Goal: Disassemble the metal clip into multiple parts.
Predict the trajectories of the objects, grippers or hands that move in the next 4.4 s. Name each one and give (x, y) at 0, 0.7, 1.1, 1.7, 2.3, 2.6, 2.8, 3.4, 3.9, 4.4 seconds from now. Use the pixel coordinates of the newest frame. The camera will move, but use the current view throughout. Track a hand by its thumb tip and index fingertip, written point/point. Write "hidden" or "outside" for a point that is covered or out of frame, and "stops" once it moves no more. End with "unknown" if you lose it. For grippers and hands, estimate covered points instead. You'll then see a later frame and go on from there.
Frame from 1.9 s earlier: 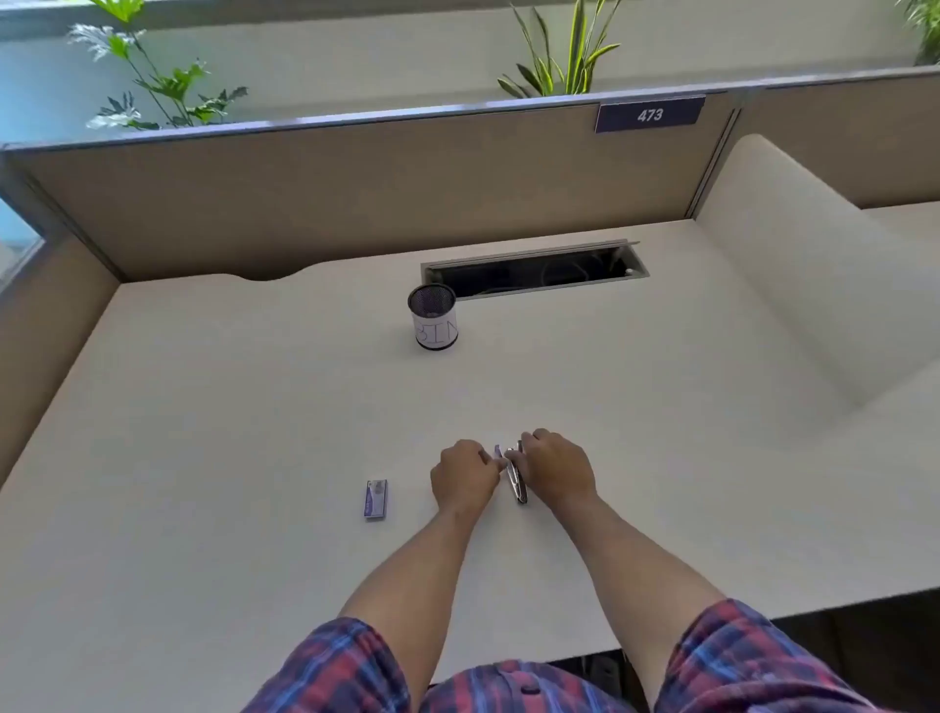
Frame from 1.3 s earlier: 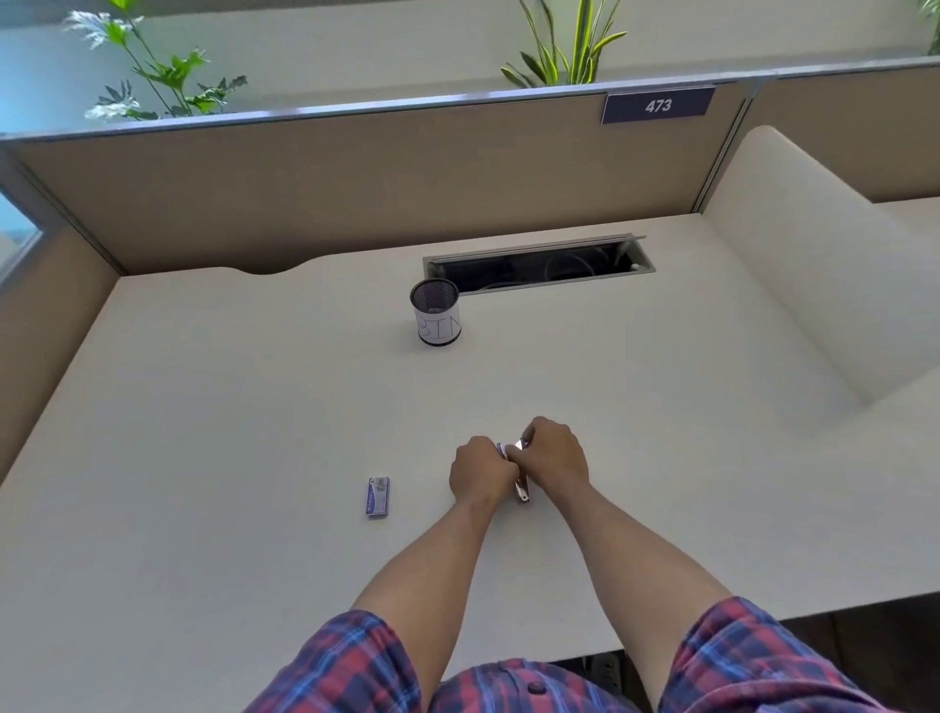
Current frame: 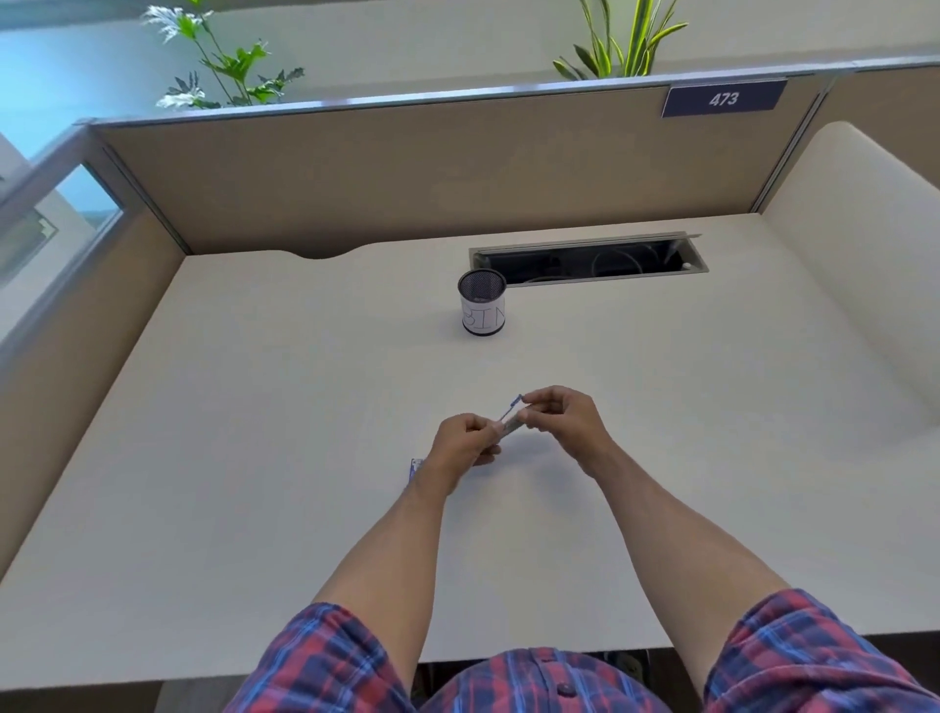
small metal stapler with purple ends: (510, 419) (487, 418) (478, 423) (477, 426) (481, 430) (481, 435) (484, 434) (480, 443) (481, 426) (482, 421)
left hand: (501, 426)/(497, 436) (488, 420)/(506, 420) (465, 416)/(490, 423) (469, 421)/(485, 430) (473, 427)/(486, 435) (477, 448)/(485, 456) (480, 444)/(490, 454) (485, 429)/(486, 450) (487, 429)/(486, 436) (488, 426)/(487, 433)
right hand: (522, 419)/(526, 407) (488, 422)/(495, 427) (488, 418)/(499, 433) (503, 426)/(499, 431) (516, 432)/(506, 435) (535, 423)/(518, 428) (540, 421)/(515, 426) (501, 417)/(495, 416) (502, 405)/(487, 396) (495, 402)/(487, 383)

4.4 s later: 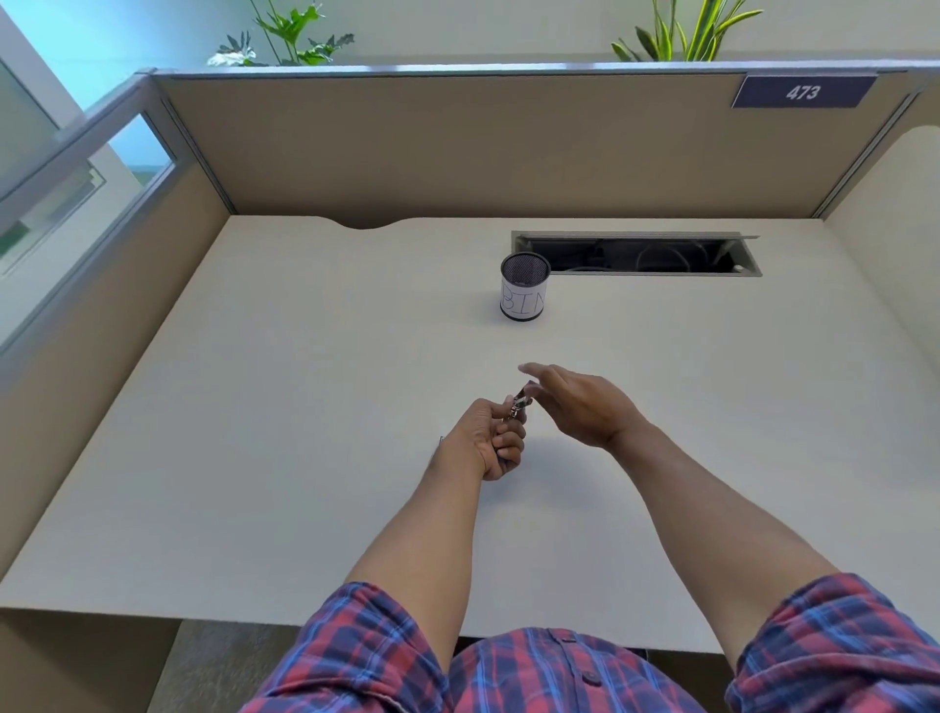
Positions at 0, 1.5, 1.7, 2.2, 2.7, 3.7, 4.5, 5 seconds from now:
small metal stapler with purple ends: (517, 406) (528, 426) (529, 423) (534, 407) (528, 413) stops
left hand: (521, 411)/(520, 419) (515, 423)/(525, 444) (516, 418)/(527, 436) (521, 405)/(526, 426) (521, 414)/(536, 431) (544, 403)/(539, 439) (529, 417)/(525, 435) (526, 420)/(539, 438)
right hand: (533, 387)/(527, 368) (563, 400)/(555, 422) (563, 402)/(553, 420) (550, 388)/(543, 409) (546, 396)/(537, 418) (543, 400)/(539, 419) (537, 404)/(537, 428) (543, 400)/(540, 420)

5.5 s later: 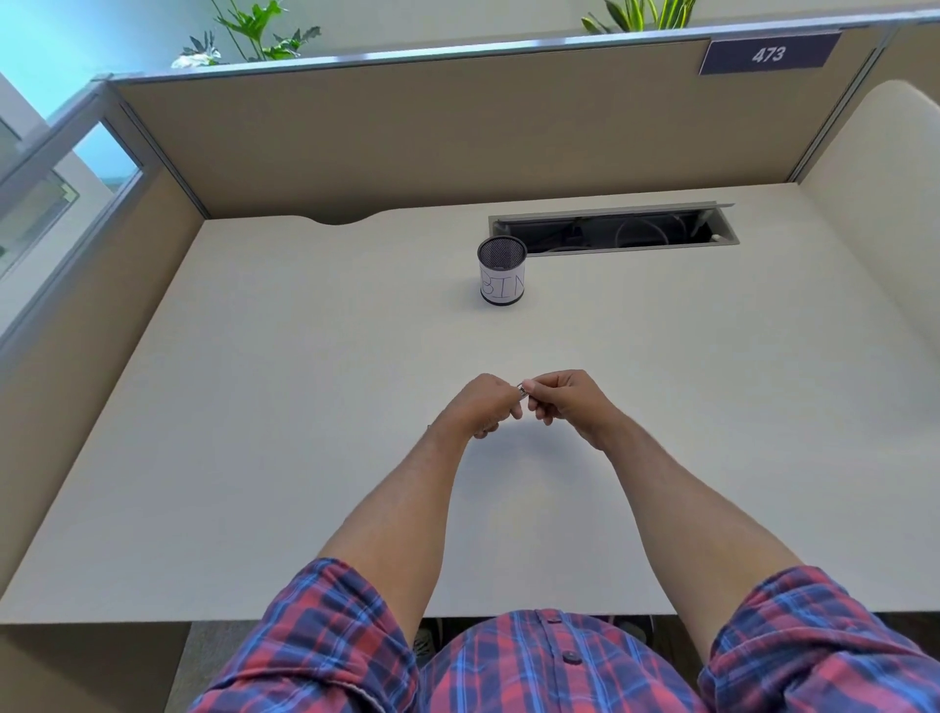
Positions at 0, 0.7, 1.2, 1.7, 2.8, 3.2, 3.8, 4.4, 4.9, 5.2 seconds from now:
small metal stapler with purple ends: (520, 391) (473, 396) (450, 425) (521, 380) (484, 418) (483, 420) (484, 416) stops
left hand: (515, 401)/(516, 417) (512, 402)/(522, 392) (505, 408)/(511, 397) (520, 390)/(510, 395) (502, 401)/(515, 404) (503, 404)/(521, 413) (507, 399)/(525, 406) (501, 395)/(510, 395) (500, 396)/(522, 403) (507, 396)/(523, 408)
right hand: (525, 385)/(520, 401) (542, 391)/(521, 385) (537, 395)/(521, 393) (531, 384)/(526, 380) (521, 394)/(516, 392) (528, 388)/(532, 388) (522, 391)/(520, 387) (522, 392)/(513, 365) (534, 380)/(515, 365) (536, 385)/(500, 358)

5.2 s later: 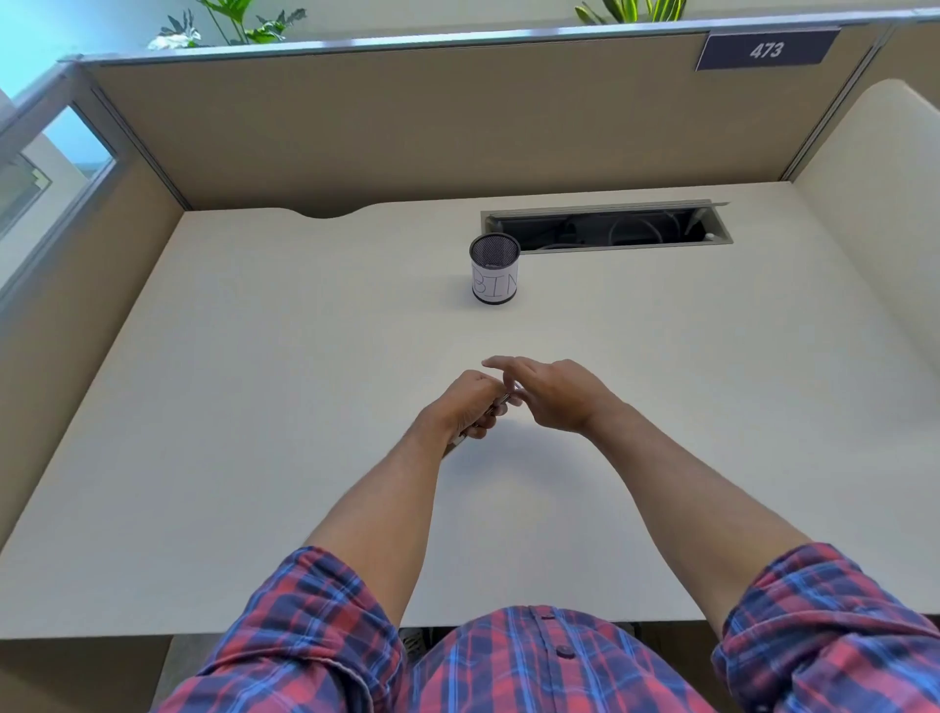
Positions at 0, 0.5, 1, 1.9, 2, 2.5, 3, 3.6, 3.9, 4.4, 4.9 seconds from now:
small metal stapler with purple ends: (480, 418) (477, 418) (484, 422) (502, 361) (501, 361) (499, 370) (502, 369) (506, 375) (510, 379) (495, 407) (489, 411)
left hand: (499, 400)/(516, 411) (498, 390)/(504, 390) (504, 381)/(503, 387) (500, 372)/(510, 389) (500, 373)/(509, 388) (500, 386)/(509, 394) (505, 377)/(515, 390) (498, 391)/(506, 395) (502, 395)/(512, 397) (511, 387)/(513, 392) (508, 387)/(517, 382)
right hand: (529, 389)/(493, 361) (512, 383)/(518, 378) (509, 376)/(511, 380) (509, 366)/(506, 371) (512, 366)/(507, 371) (502, 387)/(501, 376) (512, 372)/(507, 371) (510, 381)/(501, 387) (508, 395)/(507, 390) (512, 377)/(515, 381) (516, 370)/(517, 371)

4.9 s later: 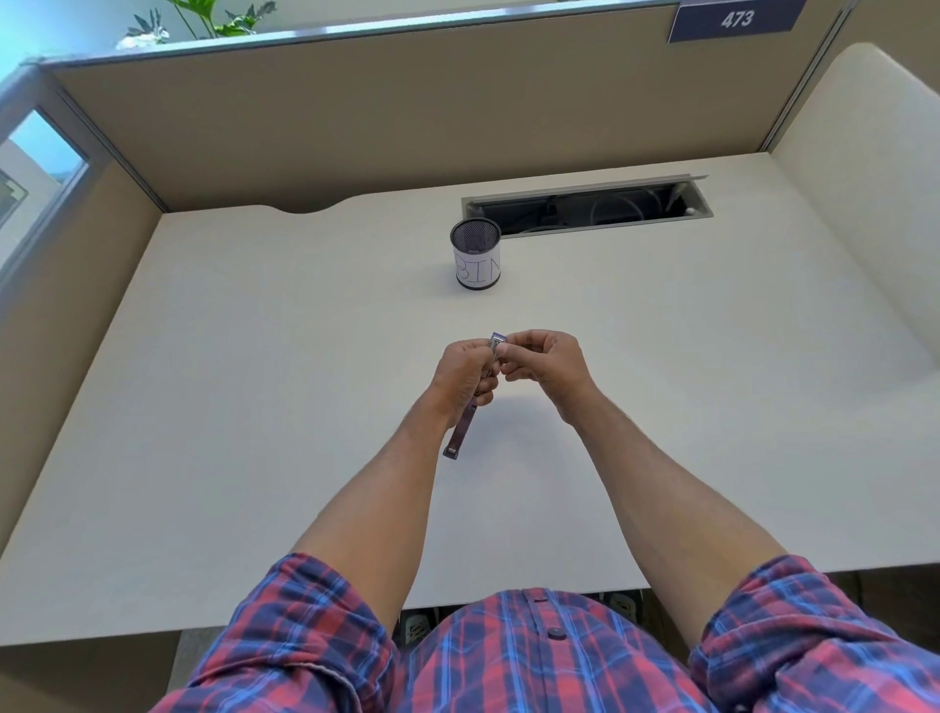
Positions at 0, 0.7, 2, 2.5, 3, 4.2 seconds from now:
small metal stapler with purple ends: (476, 394) (493, 353) (481, 400) (483, 403) (484, 406) (479, 414)
right hand: (500, 352)/(502, 353) (495, 368)/(492, 360) (502, 380)/(495, 376) (499, 382)/(503, 381) (502, 382)/(506, 382) (505, 378)/(501, 359)

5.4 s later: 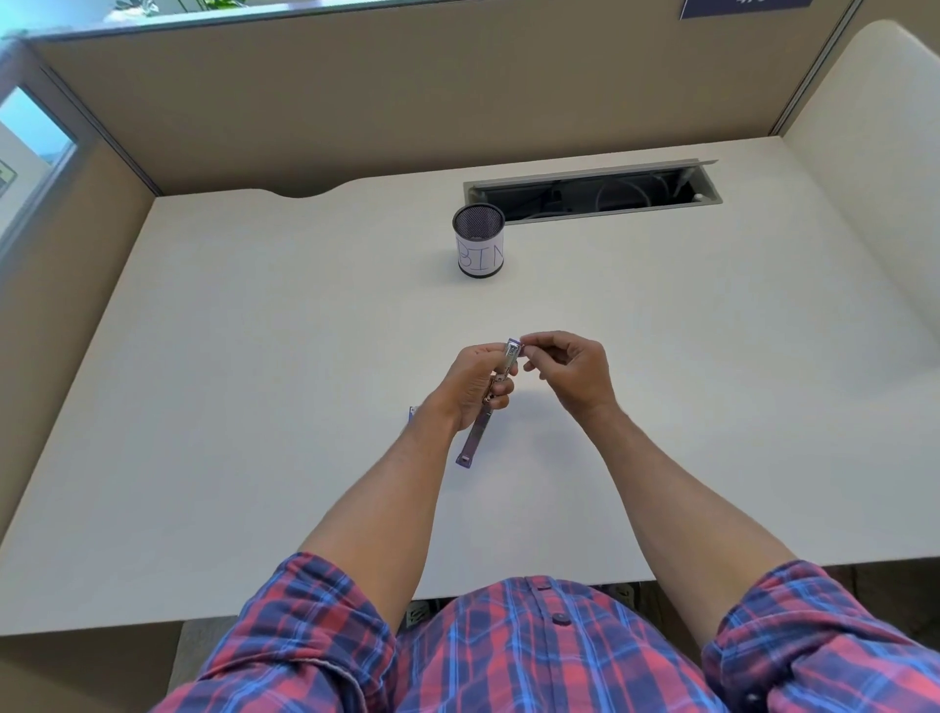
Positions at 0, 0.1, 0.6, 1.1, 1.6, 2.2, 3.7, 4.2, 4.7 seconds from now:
left hand: (507, 372)/(524, 365) (505, 374)/(522, 364) (502, 363)/(519, 356) (503, 358)/(524, 352) (502, 353)/(524, 347) (498, 356)/(519, 353) (497, 359)/(511, 348) (492, 372)/(501, 355) (483, 380)/(497, 358)
right hand: (530, 352)/(522, 345) (529, 352)/(521, 343) (522, 351)/(516, 340) (521, 354)/(516, 337) (511, 356)/(513, 344) (511, 356)/(506, 353) (508, 372)/(505, 371) (507, 374)/(489, 344) (503, 376)/(490, 347)

